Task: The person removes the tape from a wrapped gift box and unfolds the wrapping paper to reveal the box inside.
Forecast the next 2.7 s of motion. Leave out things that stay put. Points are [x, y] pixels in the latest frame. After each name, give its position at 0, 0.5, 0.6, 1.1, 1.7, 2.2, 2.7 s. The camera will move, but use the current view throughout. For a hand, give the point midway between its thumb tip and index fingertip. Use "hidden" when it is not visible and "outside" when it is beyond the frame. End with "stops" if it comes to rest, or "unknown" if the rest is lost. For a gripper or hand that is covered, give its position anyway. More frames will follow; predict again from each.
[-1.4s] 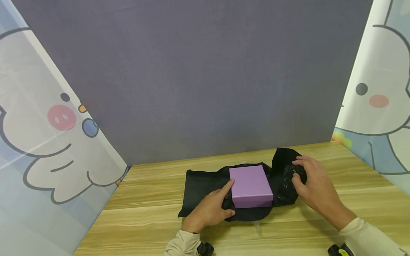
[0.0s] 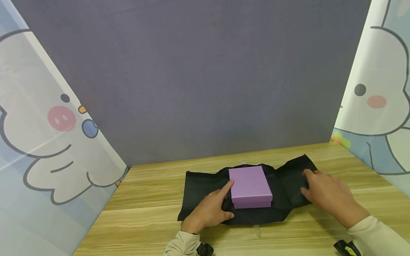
left hand: [235, 202] [234, 201] [235, 201] [234, 202] [231, 210] [230, 213] [229, 214]
right hand: [308, 186] [303, 199] [302, 201] [299, 208] [298, 210] [298, 205] [299, 205]

